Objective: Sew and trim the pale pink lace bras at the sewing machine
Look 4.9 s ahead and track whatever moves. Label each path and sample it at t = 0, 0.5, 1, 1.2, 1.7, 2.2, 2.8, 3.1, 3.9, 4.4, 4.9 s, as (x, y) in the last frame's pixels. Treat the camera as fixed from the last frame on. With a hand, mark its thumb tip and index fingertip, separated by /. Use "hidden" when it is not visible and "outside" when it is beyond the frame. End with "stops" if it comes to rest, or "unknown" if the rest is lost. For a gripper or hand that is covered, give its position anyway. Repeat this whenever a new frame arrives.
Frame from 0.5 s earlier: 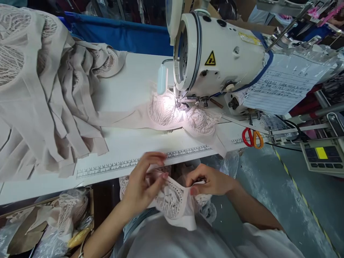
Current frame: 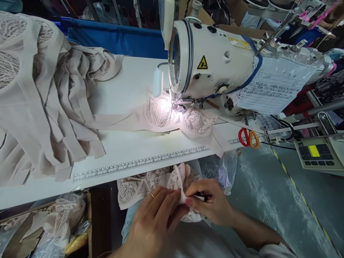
pale pink lace bra: (182, 191) (177, 202) (169, 182) (171, 181) (172, 193) (184, 182) stops
small black thread snips: (200, 196) (203, 196) (210, 178) (206, 172) (202, 185) (203, 180) (205, 173) (198, 179) (198, 174) (188, 171) (187, 173)
left hand: (182, 201)/(181, 195) (162, 196)/(164, 198) (146, 184)/(147, 184) (147, 183)/(147, 184) (176, 204)/(176, 187) (177, 186)/(171, 196) (176, 183)/(167, 193) (187, 184)/(187, 184) (184, 175)/(185, 180) (184, 175)/(185, 178) (183, 176)/(184, 181)
right hand: (182, 200)/(186, 205) (191, 202)/(197, 205) (196, 173)/(201, 178) (194, 170)/(192, 170) (187, 189)/(190, 192) (187, 190)/(191, 181) (191, 176)/(199, 176) (186, 184)/(190, 176) (188, 175)/(187, 175) (191, 166)/(184, 175) (183, 177)/(181, 175)

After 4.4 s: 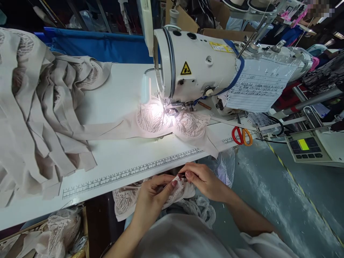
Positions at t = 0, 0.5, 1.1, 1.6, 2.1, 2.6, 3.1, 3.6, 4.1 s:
pale pink lace bra: (180, 190) (179, 191) (173, 192) (204, 209) (195, 220) (160, 190) (163, 191) (160, 177) (160, 177)
small black thread snips: (183, 176) (181, 178) (192, 188) (251, 223) (250, 208) (180, 182) (186, 183) (191, 146) (187, 118)
left hand: (178, 181)/(180, 183) (178, 182)/(180, 186) (174, 177)/(174, 183) (189, 219)/(197, 189) (169, 215)/(169, 213) (133, 190)/(138, 181) (152, 191)/(154, 176) (161, 149)/(169, 142) (159, 132)/(166, 130)
right hand: (184, 171)/(179, 180) (177, 182)/(176, 180) (184, 195)/(185, 189) (220, 257)/(217, 221) (206, 232)/(205, 211) (182, 181)/(181, 183) (184, 185)/(184, 187) (186, 140)/(181, 139) (186, 117)/(184, 115)

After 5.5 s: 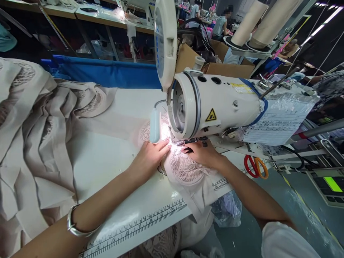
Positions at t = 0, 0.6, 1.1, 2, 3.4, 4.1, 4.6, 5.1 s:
pale pink lace bra: (171, 153) (173, 153) (171, 154) (170, 152) (162, 150) (160, 144) (158, 141) (154, 135)
small black thread snips: (187, 150) (191, 152) (187, 156) (189, 160) stops
left hand: (160, 151)/(169, 150) (166, 166)/(176, 153) (163, 157)/(173, 149) (172, 159)/(176, 162) (167, 161)/(178, 159) (170, 161)/(170, 152) (170, 163)/(178, 160) (161, 158)/(176, 153)
right hand: (187, 150)/(184, 150) (188, 151)/(181, 147) (192, 155)/(177, 149) (189, 153)/(182, 158) (192, 154)/(178, 157) (190, 154)/(177, 157) (184, 157)/(179, 160) (191, 153)/(180, 157)

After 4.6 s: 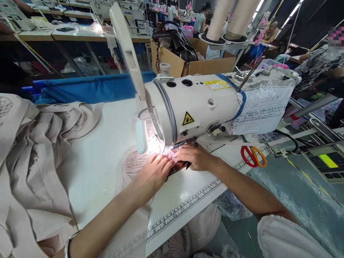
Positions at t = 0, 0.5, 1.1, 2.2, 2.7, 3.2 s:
pale pink lace bra: (150, 149) (146, 144) (138, 136) (129, 129) stops
pale pink lace bra: hidden hidden hidden hidden (161, 219) (165, 208)
small black thread snips: (185, 165) (185, 163) (185, 161) hidden (176, 237) (183, 199)
left hand: (166, 169)/(174, 164) (157, 165)/(171, 157) (151, 155)/(163, 151) unknown
right hand: (180, 160)/(175, 163) (186, 155)/(176, 161) (186, 154)/(174, 159) (204, 188)/(190, 205) (171, 245)/outside (171, 198)/(175, 203)

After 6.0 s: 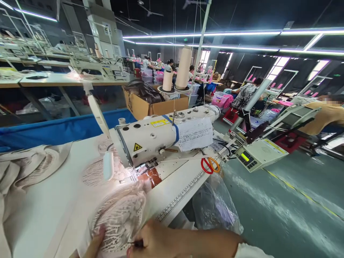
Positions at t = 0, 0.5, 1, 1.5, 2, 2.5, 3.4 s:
pale pink lace bra: (121, 222) (143, 223) (157, 199) (158, 205) stops
small black thread snips: (137, 244) (153, 220) (150, 175) (148, 180) (146, 186) (145, 189) (149, 183)
right hand: outside/(146, 253) (156, 223)/(152, 225) (151, 176)/(149, 176) (147, 180)/(147, 180) (147, 181)/(145, 181) (148, 182)/(141, 178) (151, 181)/(146, 179)

